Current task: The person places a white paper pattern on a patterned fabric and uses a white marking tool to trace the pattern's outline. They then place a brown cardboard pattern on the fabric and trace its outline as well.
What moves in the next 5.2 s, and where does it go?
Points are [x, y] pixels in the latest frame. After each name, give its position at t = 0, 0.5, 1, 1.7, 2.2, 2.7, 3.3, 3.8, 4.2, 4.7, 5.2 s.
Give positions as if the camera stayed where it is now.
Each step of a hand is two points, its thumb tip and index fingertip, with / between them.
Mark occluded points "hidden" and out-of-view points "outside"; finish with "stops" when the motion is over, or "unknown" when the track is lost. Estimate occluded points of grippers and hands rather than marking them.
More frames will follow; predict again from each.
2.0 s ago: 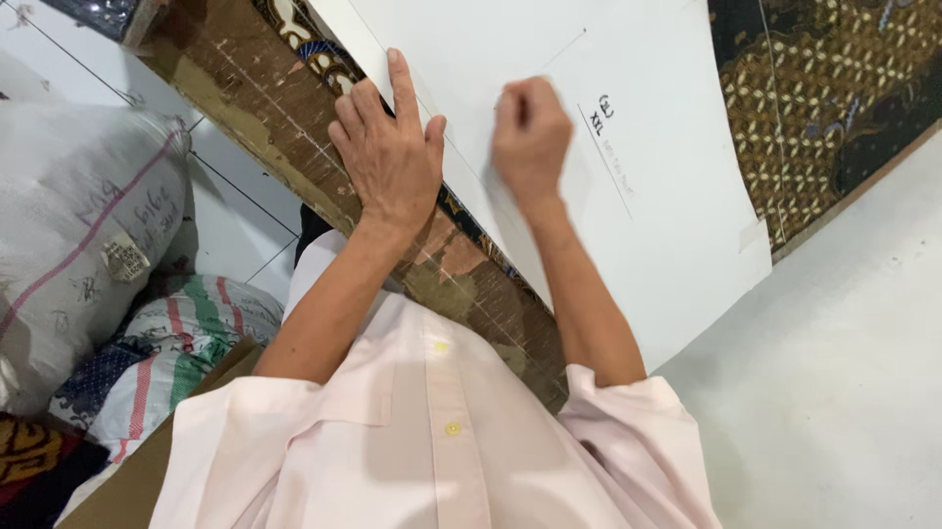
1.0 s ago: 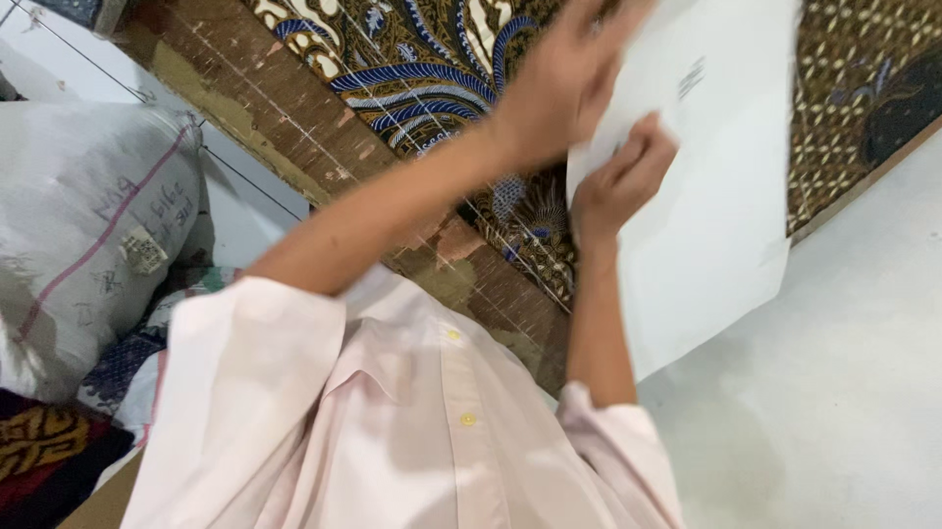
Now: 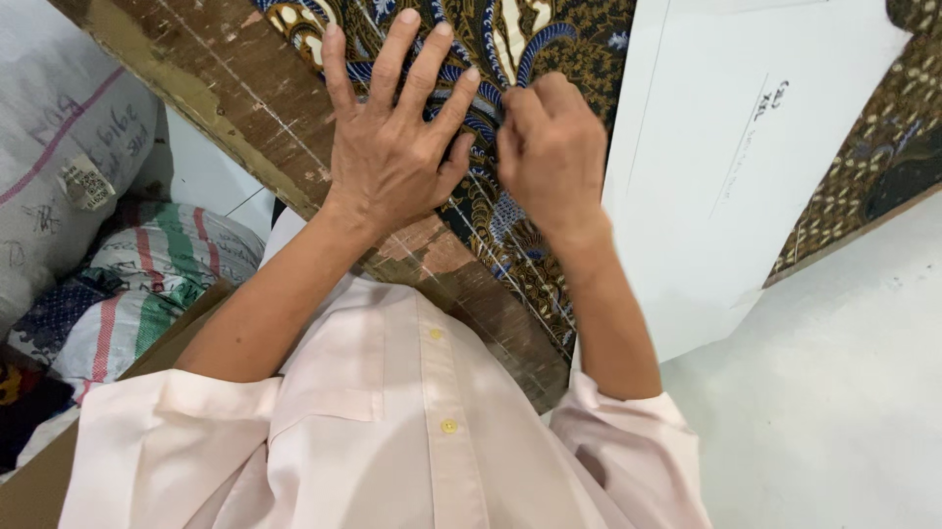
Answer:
white paper pattern: [736, 125] [736, 125] [736, 125] [720, 159] [695, 116] [780, 135] [809, 32] [809, 32] [646, 58] [599, 68] [599, 77]
white marking chalk: [519, 101] [518, 98] hidden hidden hidden hidden hidden outside [578, 89] [563, 100] [558, 115]
left hand: [450, 141]/[464, 85] [449, 142]/[463, 86] [453, 141]/[460, 91] [590, 358]/[590, 316] [547, 372]/[562, 356] [531, 402]/[548, 402] [231, 27]/outside outside outside [334, 32]/outside [319, 8]/outside
right hand: [518, 108]/[517, 100] [527, 94]/[529, 100] [648, 128]/[652, 115] [674, 376]/[672, 373] [674, 357]/[667, 360] [744, 418]/[757, 408] [720, 222]/[727, 212] outside [576, 93]/[576, 84] [561, 103]/[564, 91] [560, 118]/[562, 107]

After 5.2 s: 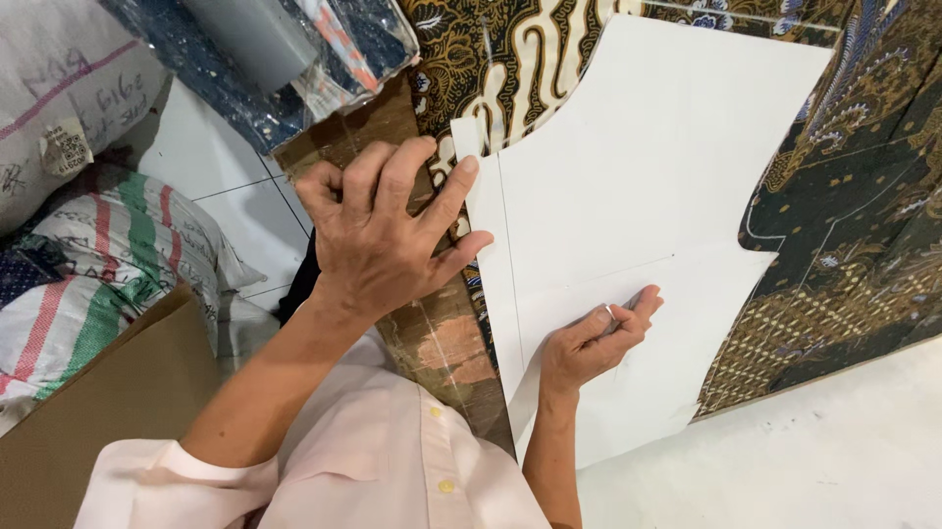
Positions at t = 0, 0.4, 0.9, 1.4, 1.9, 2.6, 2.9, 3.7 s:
white paper pattern: [626, 257] [625, 265] [627, 258] [628, 253] [625, 256] [612, 255] [599, 247] [619, 244]
white marking chalk: [608, 312] [611, 316] [633, 314] [633, 312] [640, 315] [650, 310] [670, 302] [717, 284]
right hand: [608, 314]/[613, 307] [613, 321]/[617, 315] [636, 318]/[635, 313] [637, 314]/[634, 310] [643, 319]/[644, 313] [649, 312]/[655, 306] [691, 311]/[698, 305] [718, 288]/[718, 282]

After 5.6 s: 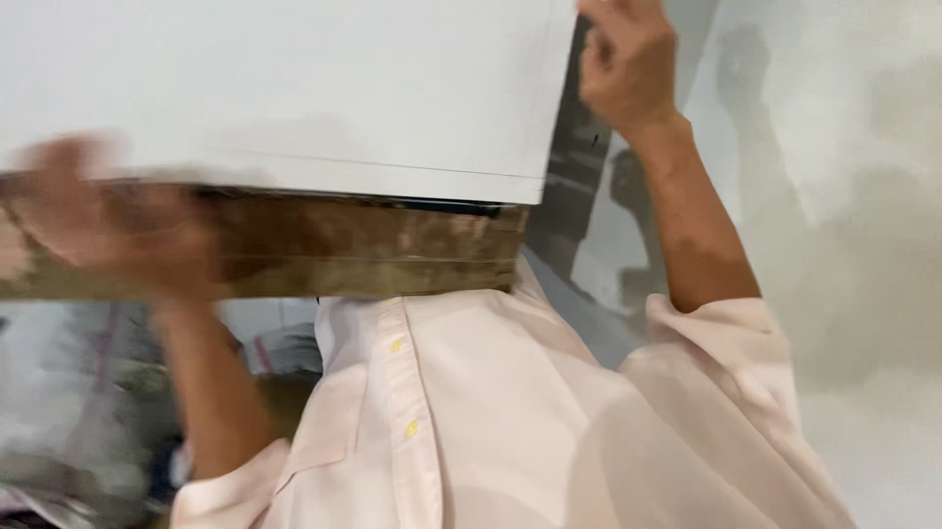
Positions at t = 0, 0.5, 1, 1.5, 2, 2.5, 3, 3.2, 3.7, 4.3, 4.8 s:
white paper pattern: [280, 81] [487, 120] [526, 58] [525, 55] [505, 45] [517, 45] [514, 36] [509, 37] [502, 34] [505, 36] [444, 17]
right hand: [613, 35]/[588, 11] [576, 111]/[552, 110] [550, 99]/[546, 90] [547, 98]/[544, 92] [541, 94]/[542, 87] [551, 100]/[545, 94] [551, 93]/[538, 90] [555, 100]/[541, 96] [544, 88]/[538, 87] [556, 96]/[538, 91] [563, 113]/[542, 100]

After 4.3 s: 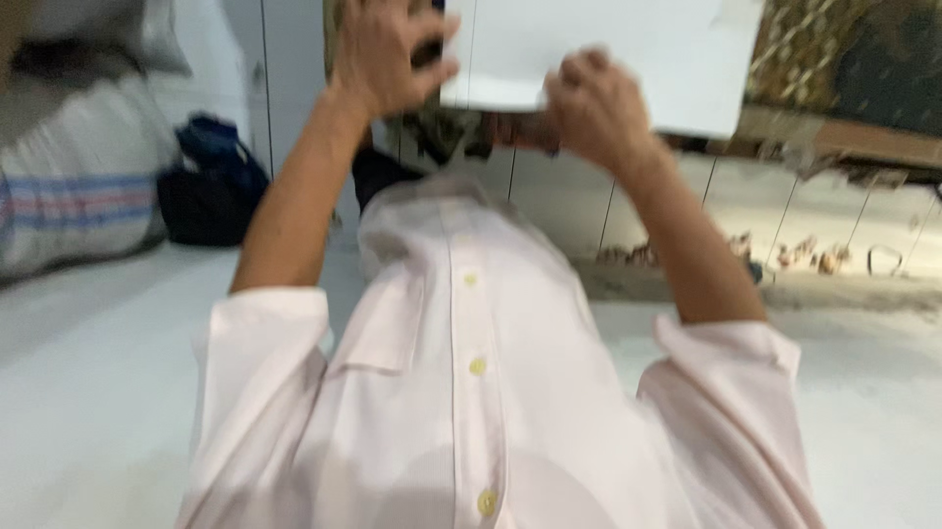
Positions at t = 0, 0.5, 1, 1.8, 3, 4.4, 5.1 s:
white paper pattern: [596, 32] outside outside outside [598, 43] outside outside
left hand: [450, 72]/[447, 41] [454, 83]/[456, 39] [455, 85]/[457, 40] [452, 84]/[455, 38] [442, 49]/[433, 56] outside outside
right hand: [556, 107]/[556, 87] [546, 111]/[552, 88] [544, 115]/[549, 90] [542, 114]/[548, 91] [551, 97]/[553, 91] outside outside

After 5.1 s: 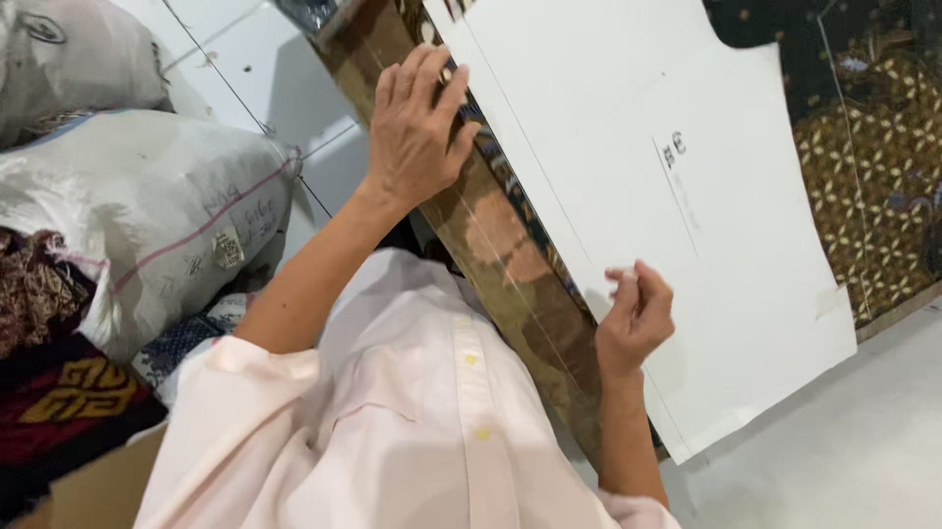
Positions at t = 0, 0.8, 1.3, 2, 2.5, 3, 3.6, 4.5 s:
white marking chalk: [630, 275] [460, 2] outside outside outside outside hidden hidden
left hand: [469, 128]/[461, 78] [463, 105]/[453, 47] [449, 75]/[446, 43] [446, 75]/[450, 34] [455, 108]/[452, 50] [454, 108]/[451, 61] [459, 120]/[448, 74] [461, 113]/[460, 42]
right hand: [632, 277]/[639, 263] outside outside outside outside outside outside [535, 32]/[532, 21]

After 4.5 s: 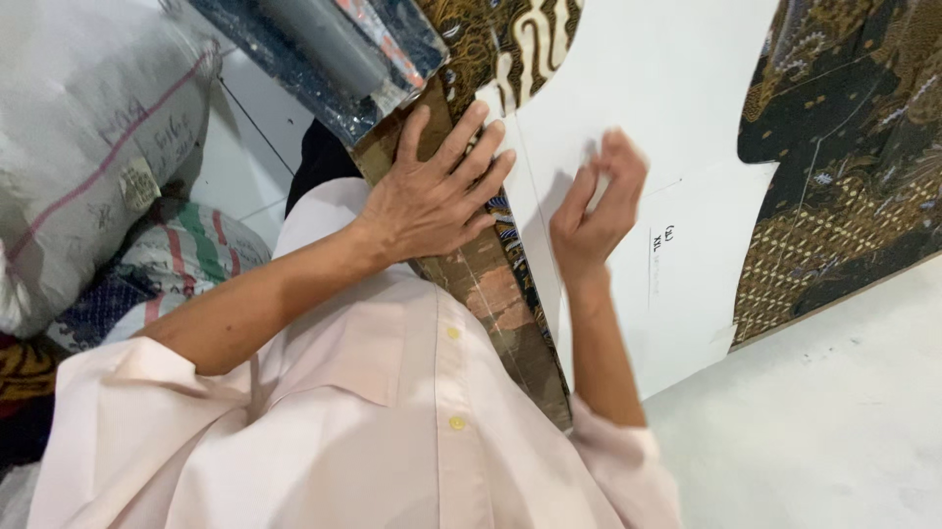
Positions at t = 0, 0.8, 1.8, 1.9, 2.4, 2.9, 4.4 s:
white paper pattern: [645, 191] [764, 234] [800, 274] [800, 274] [800, 274] [800, 274] [840, 406]
white marking chalk: hidden [743, 239] [609, 248] [549, 265] [578, 342] hidden hidden
left hand: [493, 217]/[509, 155] [476, 191]/[486, 156] [482, 198]/[499, 169] [482, 202]/[505, 174] [465, 198]/[499, 180] [522, 362]/[544, 366] [757, 449]/[738, 390]
right hand: [591, 170]/[592, 163] [741, 245]/[745, 241] [619, 251]/[618, 244] [556, 270]/[556, 264] [588, 348]/[589, 338] [649, 410]/[642, 407] outside

